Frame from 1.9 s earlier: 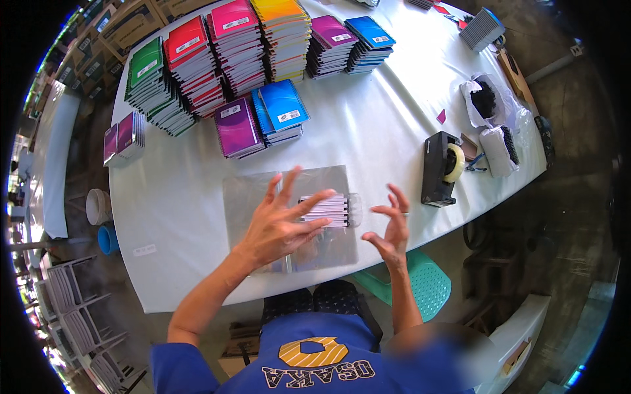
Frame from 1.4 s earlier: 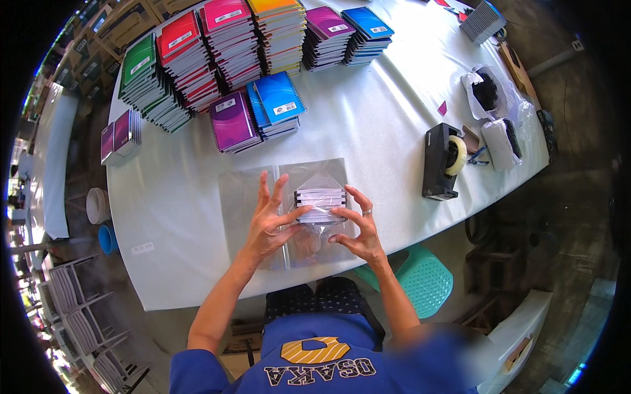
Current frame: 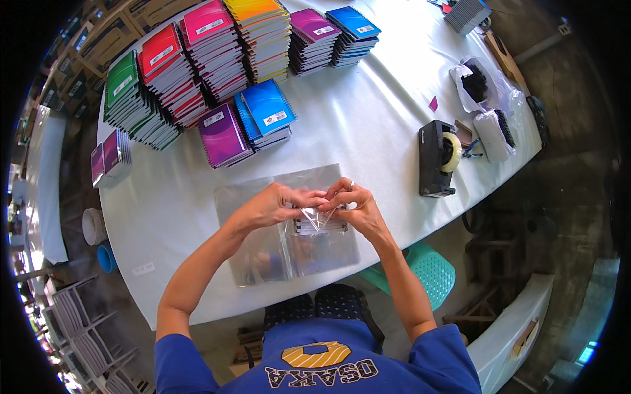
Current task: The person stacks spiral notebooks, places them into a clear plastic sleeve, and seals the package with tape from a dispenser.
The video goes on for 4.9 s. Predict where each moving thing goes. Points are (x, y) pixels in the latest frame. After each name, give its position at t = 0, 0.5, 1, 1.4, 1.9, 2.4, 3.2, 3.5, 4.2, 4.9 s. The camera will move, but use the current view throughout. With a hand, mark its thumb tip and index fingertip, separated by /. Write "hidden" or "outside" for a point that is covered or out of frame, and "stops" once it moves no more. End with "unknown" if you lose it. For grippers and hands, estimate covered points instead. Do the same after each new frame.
plastic-wrapped notebook pack: (320, 217) (323, 221) (322, 220) (321, 219) (326, 219) (319, 220) (331, 207) (329, 208) (333, 209) (328, 206)
left hand: (308, 226)/(319, 203) (296, 239)/(319, 209) unknown
right hand: (325, 215)/(322, 208) (414, 188)/(418, 175) (458, 193)/(451, 190) (409, 212)/(405, 218) (319, 234)/(318, 245) (278, 263)/(293, 263) (343, 232)/(350, 186) (374, 216)/(364, 220) (373, 203)/(373, 211) (352, 242)/(358, 226)

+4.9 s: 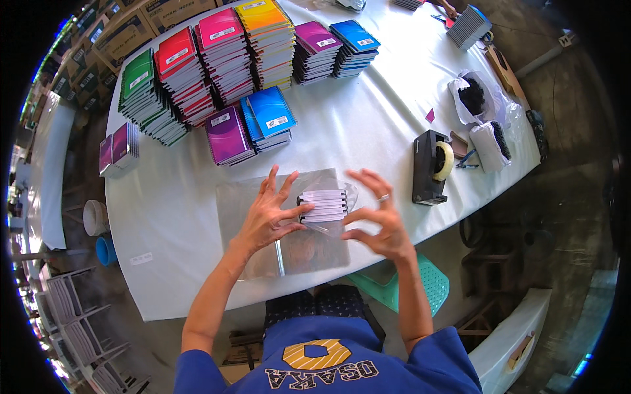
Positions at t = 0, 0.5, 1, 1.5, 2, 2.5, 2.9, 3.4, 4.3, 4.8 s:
plastic-wrapped notebook pack: (322, 206) (321, 207) (322, 205) (323, 208) (324, 212) (326, 211) (320, 210) (326, 210) (320, 237) (167, 201)
left hand: (299, 226)/(313, 205) (301, 232)/(312, 209) (311, 220)/(321, 202) (311, 207)/(315, 203) (308, 228)/(323, 193) (305, 229)/(322, 204) (295, 226)/(315, 202) (307, 227)/(323, 200) (319, 257)/(333, 234) (170, 268)/(154, 254)
right hand: (342, 239)/(348, 224) (337, 235)/(335, 211) (328, 220)/(332, 212) (328, 204)/(327, 197) (329, 213)/(323, 202) (454, 190)/(459, 187) (444, 199)/(437, 200) (346, 220)/(341, 232) (345, 227)/(333, 233) (165, 198)/(179, 181)

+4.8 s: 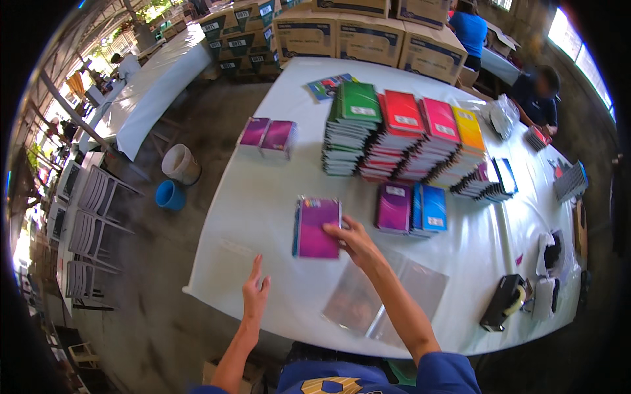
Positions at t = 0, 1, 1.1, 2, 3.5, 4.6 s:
plastic-wrapped notebook pack: (317, 228) (251, 123) stops
bunch of assorted spiral notebooks: hidden hidden hidden (433, 219) (333, 253) (403, 225)
left hand: (267, 277)/(259, 256) (257, 236)/(251, 216) (289, 230)/(284, 207) (437, 215)/(437, 212) (318, 250)/(337, 253) (397, 211)/(407, 216)
right hand: (326, 227)/(331, 215) (326, 228)/(321, 226) (432, 229)/(421, 223) (457, 216)/(461, 213) (360, 273)/(372, 269) (449, 173)/(446, 158)

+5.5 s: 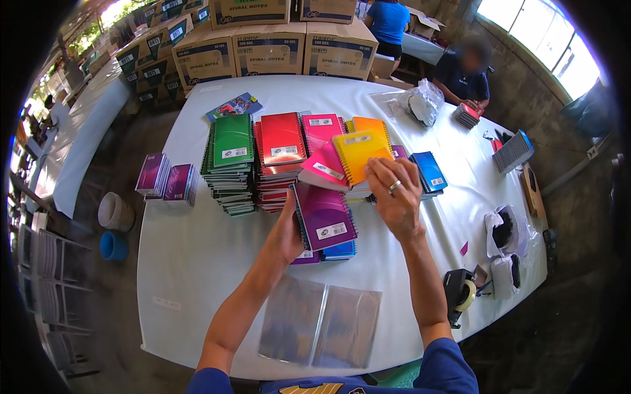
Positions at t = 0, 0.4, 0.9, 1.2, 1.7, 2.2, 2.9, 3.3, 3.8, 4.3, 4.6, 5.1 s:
bunch of assorted spiral notebooks: (325, 217) (345, 226) (364, 234) (358, 245) (344, 265) (329, 272) (284, 242) (279, 238) (241, 233) (239, 235) (246, 254) (256, 264)
yellow spiral notebook: (363, 156) (366, 176) (416, 201) (394, 223) (349, 262) (334, 275) hidden hidden hidden hidden hidden hidden
pink spiral notebook: (326, 167) (339, 186) (360, 186) (356, 191) (356, 210) (398, 246) (286, 240) (281, 236) hidden hidden hidden hidden
red spiral notebook: (282, 138) (282, 138) (282, 138) (282, 138) (282, 138) (282, 138) (282, 138) (276, 157) (241, 231) (226, 246) hidden hidden
green spiral notebook: (233, 140) (233, 140) (233, 140) (233, 140) (233, 140) (233, 140) (233, 140) (233, 140) (233, 137) (236, 231) (247, 253) (256, 265)
purple spiral notebook: hidden hidden hidden hidden (297, 237) (297, 237) (297, 237) (297, 237) (297, 237) (297, 237) (297, 237) (283, 256)
left hand: (286, 186)/(321, 187) (323, 187)/(341, 190) (348, 203)/(357, 199) (330, 203)/(356, 203) (344, 276)/(347, 250) (321, 273)/(327, 255) (274, 243)/(281, 232) (251, 223)/(278, 220) (221, 234)/(238, 226) (221, 238)/(240, 229) (234, 256)/(244, 247) (238, 260)/(256, 255)
right hand: (369, 183)/(366, 172) (381, 204)/(377, 195) (420, 225)/(426, 220) (391, 261)/(394, 258) (374, 215)/(374, 214) (418, 219)/(406, 218) (294, 168)/(295, 144) (315, 157)/(302, 148) (240, 169)/(229, 157) (259, 262)/(245, 254) (299, 262)/(298, 240) (310, 260)/(293, 259)

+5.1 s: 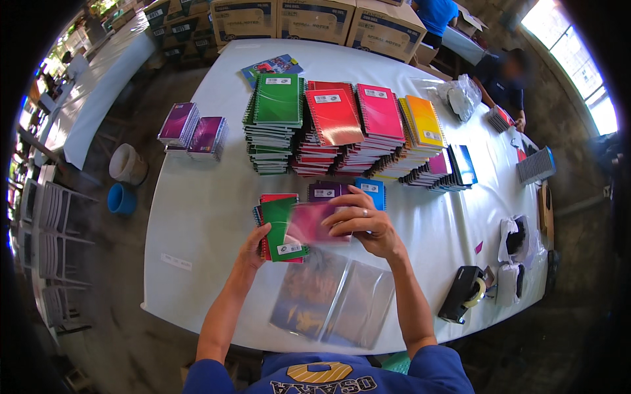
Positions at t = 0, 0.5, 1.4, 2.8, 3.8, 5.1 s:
bunch of assorted spiral notebooks: (281, 229) (318, 241) (346, 246) (361, 287) (340, 288) (333, 298)
green spiral notebook: (282, 230) (317, 211) (350, 215) hidden hidden hidden
purple spiral notebook: (319, 224) (322, 250) (349, 255) hidden hidden hidden
blue spiral notebook: (371, 194) (370, 205) (409, 247) hidden hidden (333, 298)
left hand: (264, 223)/(282, 219) (294, 232)/(311, 225) (327, 238)/(338, 229) (347, 302)/(345, 247) (317, 295)/(325, 267) (322, 293)/(320, 275)
right hand: (346, 231)/(331, 228) (375, 212)/(391, 206) (417, 223)/(405, 220) (350, 309)/(374, 267) (338, 299)/(356, 278) (345, 300)/(348, 297)

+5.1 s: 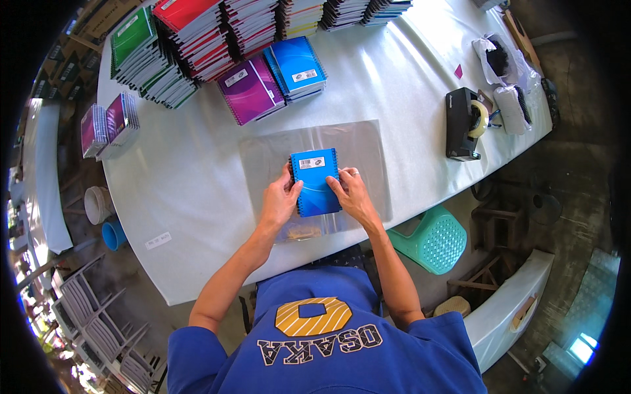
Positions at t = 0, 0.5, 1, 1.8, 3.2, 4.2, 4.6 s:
left hand: (300, 182)/(290, 164) (279, 205)/(273, 182) (280, 210)/(272, 187) (321, 178)/(289, 158) (279, 199)/(267, 181) (299, 190)/(323, 166) (306, 181)/(323, 170)
right hand: (329, 178)/(332, 173) (377, 186)/(389, 186) (384, 174)/(389, 170) (328, 207)/(327, 204) (332, 195)/(317, 185) (310, 200)/(309, 196) (325, 204)/(321, 196)

